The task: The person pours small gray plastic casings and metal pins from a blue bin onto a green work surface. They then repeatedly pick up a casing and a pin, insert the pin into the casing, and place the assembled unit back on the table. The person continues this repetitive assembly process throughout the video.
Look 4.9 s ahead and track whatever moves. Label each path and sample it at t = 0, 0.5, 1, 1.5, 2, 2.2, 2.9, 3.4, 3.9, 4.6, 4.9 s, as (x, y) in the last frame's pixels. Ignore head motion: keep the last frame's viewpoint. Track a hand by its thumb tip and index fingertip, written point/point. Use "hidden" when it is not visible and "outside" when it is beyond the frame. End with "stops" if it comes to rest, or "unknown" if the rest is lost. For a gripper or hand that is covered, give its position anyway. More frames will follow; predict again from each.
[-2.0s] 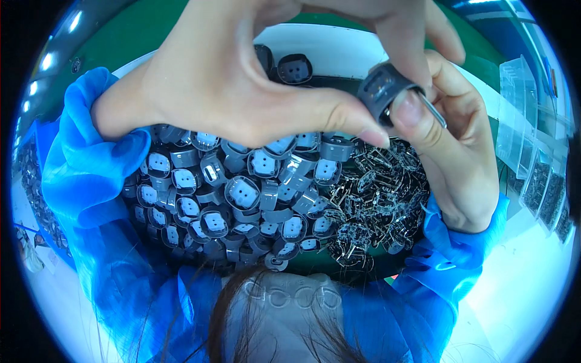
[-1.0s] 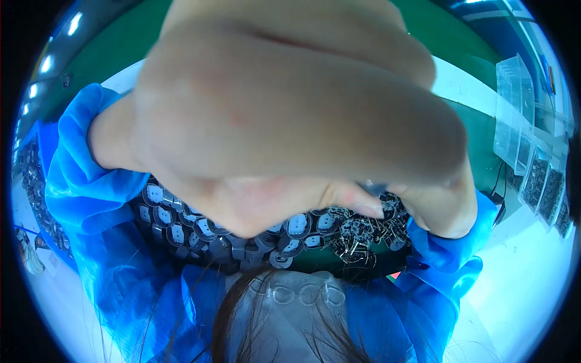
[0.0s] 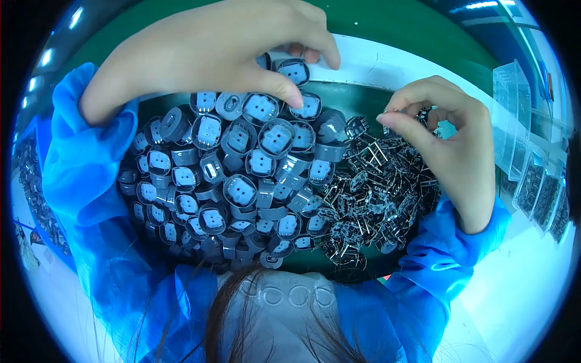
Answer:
gray plastic casing: (292, 72) (312, 55) (353, 84) (343, 82) (360, 56) hidden hidden hidden hidden hidden hidden
gray plastic casing: (262, 62) (262, 62) (262, 62) (262, 62) (262, 62) (262, 62) (287, 43) (335, 95) (337, 93) (263, 13) outside
two-pin metal insert: (390, 125) (398, 107) (370, 93) (363, 84) (381, 76) hidden hidden hidden hidden hidden hidden
two-pin metal insert: hidden hidden hidden hidden hidden hidden (370, 102) (347, 102) (350, 97) hidden hidden
left hand: (285, 107)/(331, 61) (301, 77)/(331, 45) (341, 110)/(362, 61) (336, 114)/(350, 78) (343, 80)/(364, 54) outside (276, 67)/(297, 36) (310, 120)/(340, 81) (314, 121)/(343, 85) outside outside
right hand: (386, 121)/(392, 108) (393, 104)/(397, 80) (379, 88)/(387, 68) (377, 84)/(381, 68) (362, 71)/(365, 41) (366, 129)/(385, 111) (376, 94)/(371, 82) (362, 101)/(371, 74) (369, 98)/(365, 68) (420, 83)/(428, 64) (417, 106)/(416, 87)

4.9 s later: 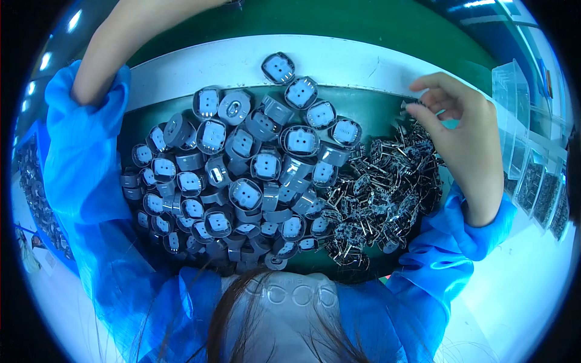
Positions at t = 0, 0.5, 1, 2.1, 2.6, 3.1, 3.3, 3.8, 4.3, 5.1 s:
gray plastic casing: (236, 3) hidden hidden (110, 47) (110, 47) hidden hidden hidden hidden hidden
gray plastic casing: (278, 68) (271, 59) (312, 58) (343, 85) (359, 64) hidden hidden hidden hidden (140, 16)
gray plastic casing: (320, 115) (320, 115) (320, 115) (320, 115) (320, 115) (320, 115) (320, 115) (328, 77) (345, 76) (374, 90)
two-pin metal insert: (410, 109) (372, 115) (351, 99) (351, 88) (378, 86) hidden hidden hidden hidden hidden
two-pin metal insert: hidden hidden hidden hidden hidden hidden hidden (403, 77) (416, 82) (384, 93)
left hand: (248, 1)/outside (262, 86)/(263, 38) (286, 82)/(315, 50) (320, 118)/(333, 75) (343, 78)/(355, 55) outside (324, 99)/(350, 85) (340, 94)/(334, 60) (331, 100)/(345, 74) (363, 110)/(376, 85)
right hand: (414, 105)/(413, 85) (366, 119)/(359, 99) (355, 102)/(358, 76) (379, 77)/(378, 68) (375, 77)/(390, 35) (415, 112)/(423, 95) (419, 114)/(423, 104) (402, 85)/(398, 63) (407, 82)/(384, 56) (394, 85)/(399, 73)

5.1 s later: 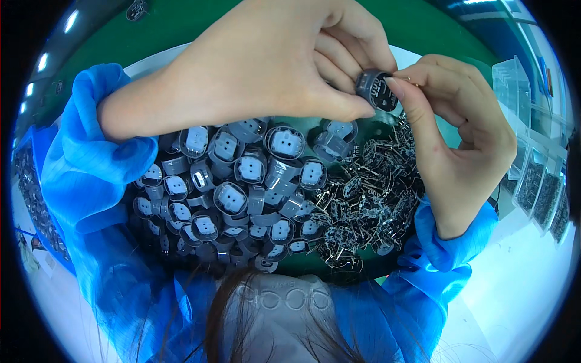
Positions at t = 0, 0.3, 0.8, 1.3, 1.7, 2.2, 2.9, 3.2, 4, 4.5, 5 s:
gray plastic casing: (340, 129) (340, 129) (340, 129) (340, 129) (340, 129) (340, 129) (340, 129) (340, 129) (372, 79) (371, 90) (378, 93)
two-pin metal insert: (386, 93) (381, 101) (376, 99) (412, 92) (387, 99) (381, 93) hidden hidden hidden hidden hidden
two-pin metal insert: hidden hidden hidden hidden hidden hidden (403, 106) (402, 107) (387, 88) (378, 93) (387, 97)
left hand: (364, 110)/(378, 84) (364, 124)/(381, 80) (361, 112)/(383, 94) (366, 115)/(387, 76) (366, 122)/(383, 92) (365, 111)/(399, 91) outside outside (350, 108)/(365, 69) (365, 121)/(374, 79) (361, 124)/(371, 86)
right hand: (396, 84)/(402, 72) (396, 88)/(402, 75) (387, 90)/(392, 75) (415, 83)/(422, 69) (395, 85)/(405, 72) (389, 87)/(396, 56) (417, 93)/(421, 67) (400, 115)/(412, 101) (401, 88)/(412, 62) (400, 90)/(409, 74) (404, 86)/(417, 69)

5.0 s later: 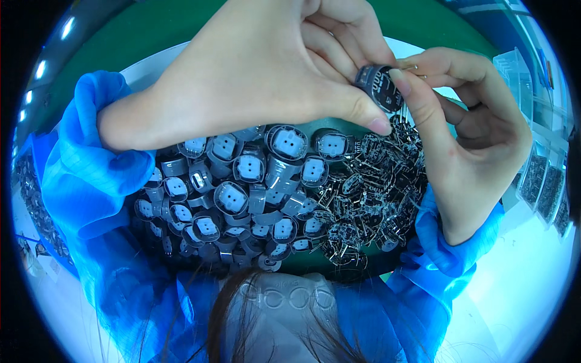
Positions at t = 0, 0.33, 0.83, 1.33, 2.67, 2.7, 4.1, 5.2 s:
gray plastic casing: (378, 86) (371, 90) (377, 49) (360, 21) hidden hidden (115, 37) (115, 37)
gray plastic casing: (269, 71) (269, 71) (269, 71) (269, 71) (359, 88) (367, 92) (364, 44) hidden
gray plastic casing: (256, 106) (256, 106) (256, 106) (256, 106) hidden hidden hidden (309, 114)
two-pin metal insert: (388, 90) (379, 93) (388, 69) (368, 23) hidden hidden hidden hidden
two-pin metal insert: hidden hidden hidden hidden (372, 96) (377, 96) (376, 74) hidden
left hand: (361, 119)/(371, 79) (351, 111)/(364, 76) (360, 90)/(378, 46) (338, 19)/outside (334, 124)/(370, 82) (332, 127)/(371, 81) (346, 89)/(363, 53) (271, 117)/(314, 94)
right hand: (405, 79)/(418, 61) (402, 86)/(402, 72) (381, 66)/(376, 15) (408, 66)/(398, 43) (381, 95)/(383, 74) (383, 92)/(385, 70) (387, 65)/(394, 38) (393, 121)/(400, 104)

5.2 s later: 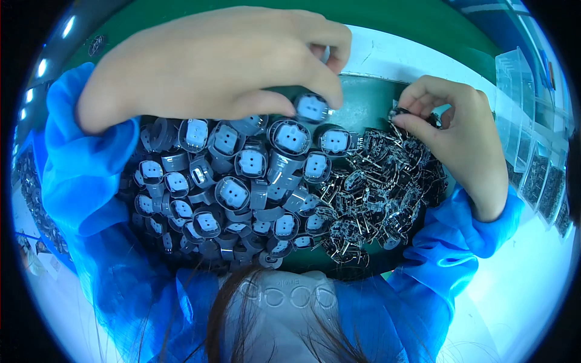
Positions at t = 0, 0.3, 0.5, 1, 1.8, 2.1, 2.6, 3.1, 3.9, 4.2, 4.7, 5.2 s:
gray plastic casing: (311, 108) (308, 87) (305, 83) (295, 84) (363, 72) (350, 73) (348, 57) hidden hidden hidden (155, 6) (155, 6)
gray plastic casing: (335, 141) (335, 141) (335, 141) (335, 141) (335, 141) (335, 141) (335, 141) (335, 141) (356, 75) (374, 73) (373, 73) (390, 82)
two-pin metal insert: (401, 116) (396, 99) (389, 111) (374, 121) (372, 79) (357, 76) (374, 81) hidden hidden hidden hidden hidden
two-pin metal insert: hidden hidden hidden (365, 48) (365, 48) (365, 48) hidden hidden (379, 85) (387, 82) (412, 80) (401, 89)
left hand: (273, 112)/(317, 87) (283, 104)/(325, 78) (281, 107)/(321, 80) (271, 106)/(306, 70) (339, 104)/(358, 68) (340, 97)/(357, 69) (367, 83)/(373, 52) outside (334, 113)/(366, 69) (343, 111)/(378, 70) (350, 114)/(389, 65) (352, 108)/(386, 64)
right hand: (396, 116)/(403, 99) (398, 103)/(374, 78) (387, 120)/(370, 96) (361, 113)/(366, 88) (386, 64)/(392, 50) (378, 70)/(371, 41) (352, 75)/(343, 32) (367, 56)/(366, 46) (394, 69)/(403, 46) (403, 67)/(416, 46) (435, 68)/(446, 45) (418, 72)/(434, 56)

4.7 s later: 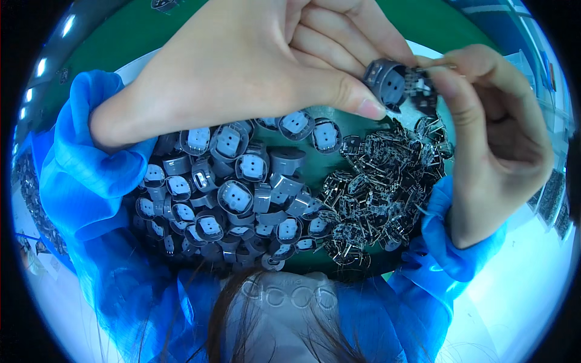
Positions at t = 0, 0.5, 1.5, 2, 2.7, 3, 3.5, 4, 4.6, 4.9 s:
gray plastic casing: (386, 83) (401, 90) hidden hidden hidden hidden (163, 7) stops
gray plastic casing: (325, 135) (325, 135) (325, 135) (324, 155) (333, 105) (344, 103) (377, 90) (418, 101) (408, 110) hidden
two-pin metal insert: (420, 89) (409, 97) hidden hidden hidden hidden hidden hidden hidden hidden
two-pin metal insert: hidden hidden hidden (369, 136) (405, 102) (404, 109) (433, 78) (421, 98) (414, 107) hidden
left hand: (360, 122)/(399, 73) (361, 115)/(395, 72) outside (312, 159)/(337, 133) (313, 115)/(347, 95) (311, 103)/(337, 77) (357, 110)/(372, 60) (400, 121)/(410, 84) (388, 131)/(407, 99) (390, 109)/(410, 80)
right hand: (444, 77)/(456, 56) (427, 81)/(443, 66) (368, 158)/(372, 123) (380, 143)/(390, 133) (399, 120)/(393, 86) (397, 100)/(396, 59) (442, 75)/(448, 54) (440, 87)/(450, 70) (427, 98)/(432, 77) (417, 88)/(434, 49)

